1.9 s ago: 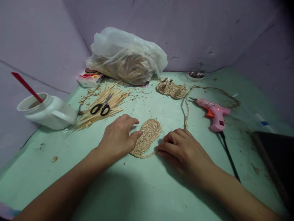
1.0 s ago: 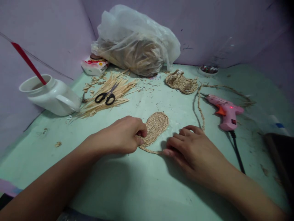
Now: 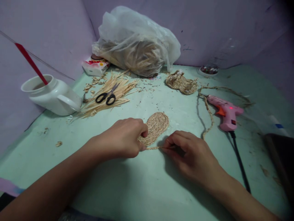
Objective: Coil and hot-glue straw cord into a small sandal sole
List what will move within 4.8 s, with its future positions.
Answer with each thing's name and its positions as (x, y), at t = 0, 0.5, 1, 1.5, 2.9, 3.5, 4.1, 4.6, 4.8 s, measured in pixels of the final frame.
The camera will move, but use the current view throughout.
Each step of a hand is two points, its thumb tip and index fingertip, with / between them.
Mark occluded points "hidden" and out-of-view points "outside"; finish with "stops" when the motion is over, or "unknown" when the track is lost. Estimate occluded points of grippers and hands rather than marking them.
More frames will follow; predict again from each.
twisted straw cord: (210, 115) (213, 115) (217, 115) (213, 112) (216, 112) (216, 112) (216, 110) stops
left hand: (142, 147)/(144, 139) (150, 149)/(144, 140) (147, 145)/(142, 141) (147, 145)/(142, 141) (156, 135)/(154, 121) (151, 134)/(154, 120) stops
right hand: (168, 147)/(166, 151) (168, 140)/(166, 144) (170, 141)/(163, 141) (171, 138)/(166, 141) (164, 133)/(166, 136) (170, 135)/(170, 133) (171, 132)/(168, 132) (172, 130)/(169, 130) (173, 128)/(171, 129)

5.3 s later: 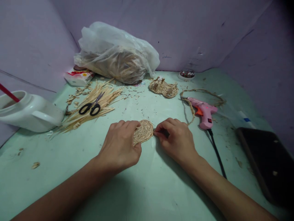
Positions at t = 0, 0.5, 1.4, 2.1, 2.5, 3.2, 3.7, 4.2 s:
twisted straw cord: (192, 112) (190, 111) (188, 111) (186, 110) (187, 108) (189, 109) stops
right hand: (158, 132)/(156, 132) (155, 136)/(154, 134) (149, 138)/(154, 134) (149, 139)/(153, 135) (149, 139)/(153, 136) (158, 131)/(155, 128) (158, 129)/(153, 131) (156, 127)/(155, 127)

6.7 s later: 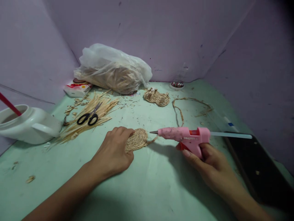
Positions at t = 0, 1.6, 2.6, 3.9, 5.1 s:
pink hot glue gun: (187, 138) hidden (178, 145) (179, 143) (180, 139)

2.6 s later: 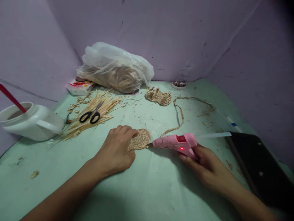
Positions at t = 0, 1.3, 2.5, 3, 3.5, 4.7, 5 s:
pink hot glue gun: (180, 144) (181, 142) (181, 138) (180, 137) (182, 136) (189, 132) (199, 123)
left hand: (129, 149)/(138, 135) (128, 148)/(138, 136) (129, 147)/(136, 133) (129, 147)/(137, 133) (129, 148)/(138, 135) (131, 144)/(138, 129) (130, 144)/(137, 129)
right hand: (179, 154)/(190, 164) (181, 152)/(194, 162) (184, 149)/(194, 158) (182, 148)/(192, 157) (182, 147)/(192, 154) (189, 146)/(191, 144) (195, 135)/(198, 137)

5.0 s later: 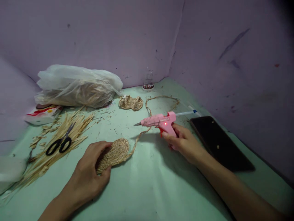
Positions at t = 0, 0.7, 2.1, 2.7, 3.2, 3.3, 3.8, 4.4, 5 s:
twisted straw cord: (150, 112) (150, 112) (148, 118) (148, 118) (152, 118) (148, 118) stops
pink hot glue gun: (162, 122) (175, 94) (167, 117) stops
left hand: (106, 163)/(111, 145) (101, 167)/(109, 146) (101, 170)/(112, 148) (103, 169)/(112, 148) (103, 169)/(112, 147) (104, 169)/(113, 146) (100, 171)/(113, 148) (121, 158)/(119, 149) (121, 158)/(120, 148)
right hand: (161, 134)/(164, 135) (169, 92)/(169, 93) (129, 157)/(131, 157) (127, 156)/(129, 156) (130, 149)/(130, 150) (129, 149)/(129, 149) (131, 154)/(126, 148) (130, 154)/(128, 148) (130, 148)/(130, 148)

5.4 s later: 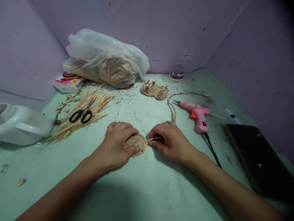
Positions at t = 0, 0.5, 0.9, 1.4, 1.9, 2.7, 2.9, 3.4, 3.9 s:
twisted straw cord: (174, 110) (174, 111) (173, 112) (173, 109) (172, 108) (162, 111) (161, 111) (158, 110) (157, 109)
left hand: (138, 147)/(139, 135) (94, 104)/(103, 105) (132, 139)/(131, 143) (136, 143)/(131, 145) (137, 143)/(131, 145) (128, 139)/(130, 143) (119, 154)/(127, 133) (128, 156)/(128, 138) (128, 158)/(131, 139)
right hand: (148, 142)/(149, 140) (151, 139)/(148, 141) (152, 139)/(148, 142) (153, 140)/(150, 144) (151, 139)/(148, 143) (138, 155)/(149, 145) stops

